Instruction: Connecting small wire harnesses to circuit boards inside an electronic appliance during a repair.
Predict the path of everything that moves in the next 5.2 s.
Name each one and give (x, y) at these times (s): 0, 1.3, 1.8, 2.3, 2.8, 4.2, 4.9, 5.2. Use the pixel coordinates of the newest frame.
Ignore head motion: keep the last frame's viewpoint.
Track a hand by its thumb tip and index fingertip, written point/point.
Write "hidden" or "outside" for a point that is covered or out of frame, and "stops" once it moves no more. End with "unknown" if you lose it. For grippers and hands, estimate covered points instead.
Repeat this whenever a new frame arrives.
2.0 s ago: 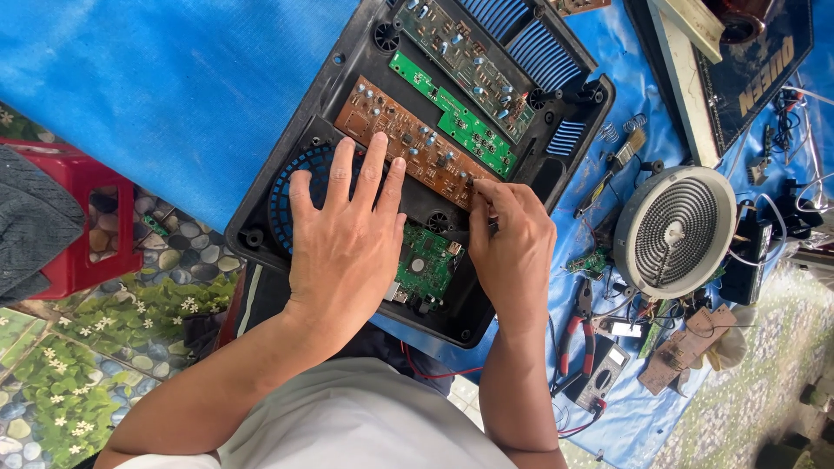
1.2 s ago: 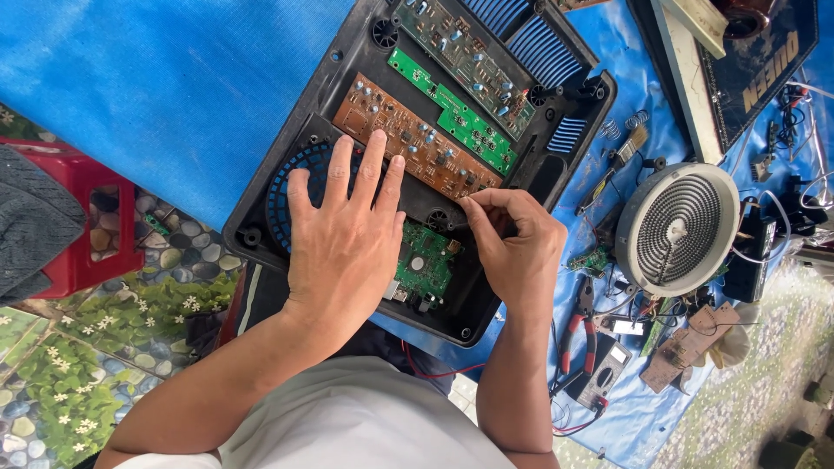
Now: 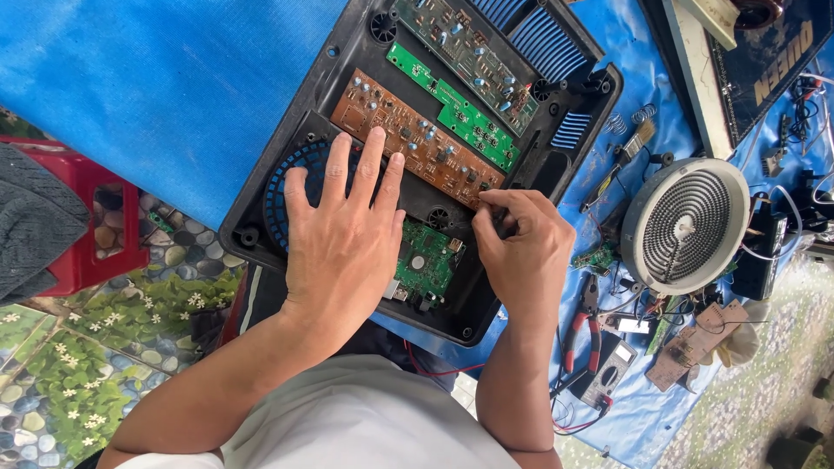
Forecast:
small thin wire piece: (480, 202) (476, 200) (474, 199) (475, 194) (473, 189) (471, 214) (469, 225) (486, 209)
left hand: (398, 211)/(398, 155) (400, 212)/(399, 154) (399, 211)/(401, 154) (400, 210)/(400, 153) (400, 210)/(401, 154) (469, 232)/(468, 200) (450, 222)/(463, 226) (392, 194)/(400, 193)
right hand: (487, 207)/(480, 198) (484, 212)/(475, 199) (482, 211)/(475, 195) (482, 204)/(476, 188) (482, 199)/(475, 183) (475, 220)/(492, 204) (472, 229)/(510, 224) (488, 210)/(516, 213)

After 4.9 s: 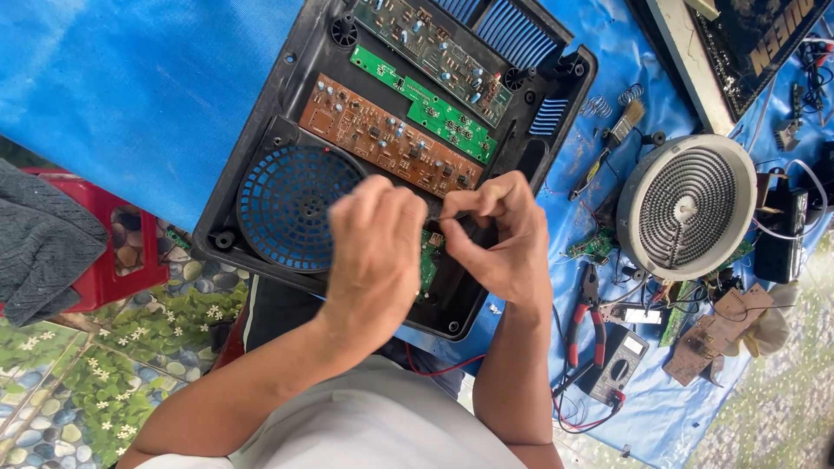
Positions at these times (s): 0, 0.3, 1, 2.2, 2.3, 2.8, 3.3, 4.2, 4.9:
small thin wire piece: (438, 218) (453, 201) (443, 212) (434, 218) (437, 218) (423, 223) (437, 220) stops
left hand: (414, 214)/(428, 218) (343, 189)/(353, 188) (431, 215)/(432, 190) (430, 220)/(437, 208) (429, 224)/(439, 213) (412, 221)/(419, 221) (336, 197)/(345, 192) (414, 222)/(417, 227) (422, 232)/(429, 228)
right hand: (442, 222)/(477, 214) (457, 202)/(481, 202) (448, 216)/(471, 207) (441, 224)/(468, 213) (440, 225)/(467, 215) (428, 230)/(461, 217) (448, 221)/(488, 208) (438, 230)/(468, 215) (443, 232)/(470, 215)

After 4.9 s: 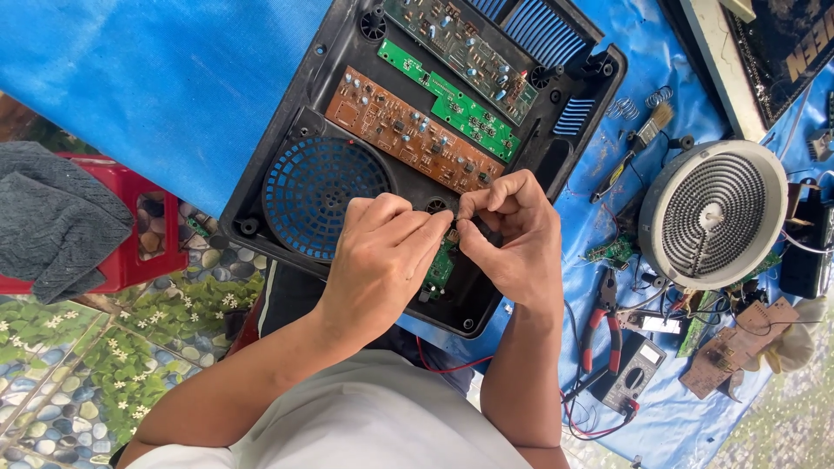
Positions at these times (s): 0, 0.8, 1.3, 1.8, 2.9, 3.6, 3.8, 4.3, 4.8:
small thin wire piece: (455, 218) (459, 216) (456, 219) (456, 215) (473, 191) (476, 190) (477, 189) (474, 188) (470, 186)
left hand: (443, 225)/(450, 221) (399, 206)/(411, 200) (444, 225)/(454, 219) (430, 215)/(449, 212) (365, 188)/(411, 130) stops
right hand: (463, 226)/(492, 210) (468, 218)/(498, 211) (459, 221)/(477, 213) (456, 214)/(463, 216) (482, 194)/(477, 194) (489, 195)/(482, 197) (488, 194)/(483, 197) (484, 195)/(480, 198) (479, 189)/(472, 183)

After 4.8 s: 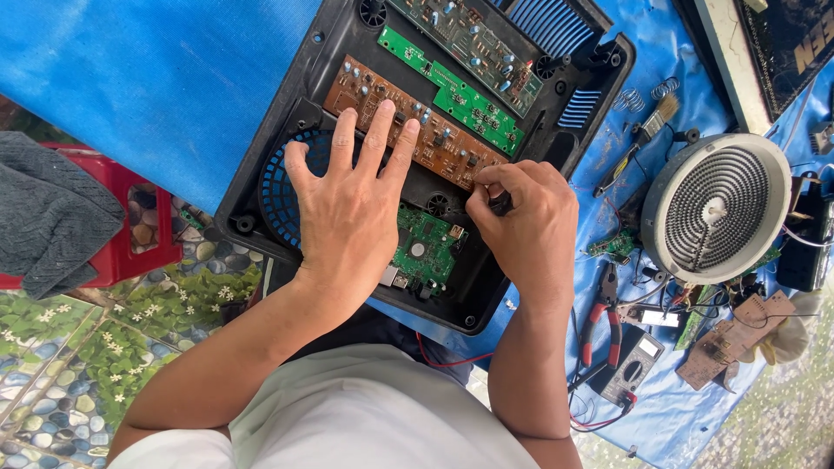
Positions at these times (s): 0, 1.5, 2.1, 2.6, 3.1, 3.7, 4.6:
left hand: (372, 184)/(412, 122) (376, 187)/(411, 122) (367, 185)/(412, 124) (382, 165)/(399, 109) (333, 167)/(329, 125) (296, 217)/(280, 166) (406, 421)/(428, 415)
right hand: (483, 184)/(476, 178) (477, 178)/(473, 178) (474, 183)/(473, 176) (484, 170)/(491, 153) (481, 176)/(485, 150) (615, 240)/(653, 203) (564, 274)/(569, 270)

